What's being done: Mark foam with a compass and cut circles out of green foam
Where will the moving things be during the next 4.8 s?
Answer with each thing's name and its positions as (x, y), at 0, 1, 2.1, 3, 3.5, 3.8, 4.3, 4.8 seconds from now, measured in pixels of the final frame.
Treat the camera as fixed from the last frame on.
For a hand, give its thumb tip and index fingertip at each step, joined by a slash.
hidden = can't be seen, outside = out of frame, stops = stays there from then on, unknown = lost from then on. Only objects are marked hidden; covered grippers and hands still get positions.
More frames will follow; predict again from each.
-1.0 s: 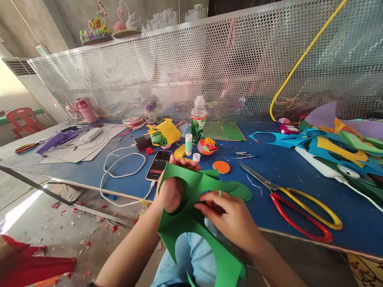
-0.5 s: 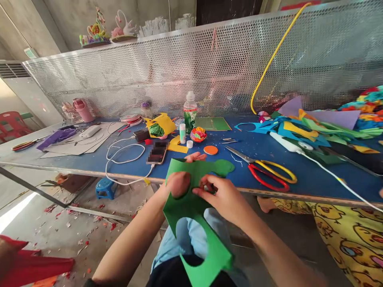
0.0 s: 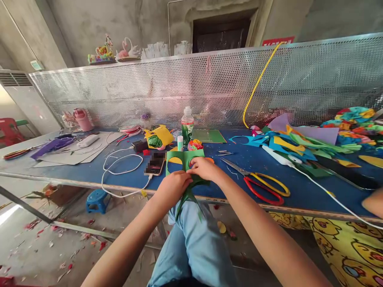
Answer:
blue and silver drawing compass: (224, 153) (224, 153) (189, 165) (188, 166) (193, 168) (192, 172) (186, 171) (185, 167)
left hand: (192, 182)/(192, 184) (188, 183)/(190, 179) (188, 186)/(182, 178) (187, 186)/(180, 174) (189, 186)/(181, 178) (192, 190)/(182, 178) (192, 190)/(182, 177) (192, 189)/(179, 168)
right hand: (187, 173)/(189, 170) (238, 157)/(236, 157) (197, 157)/(192, 162) (192, 157)/(190, 159) (200, 159)/(199, 162) (195, 166)/(198, 168) (183, 161)/(189, 164) (179, 156)/(184, 158)

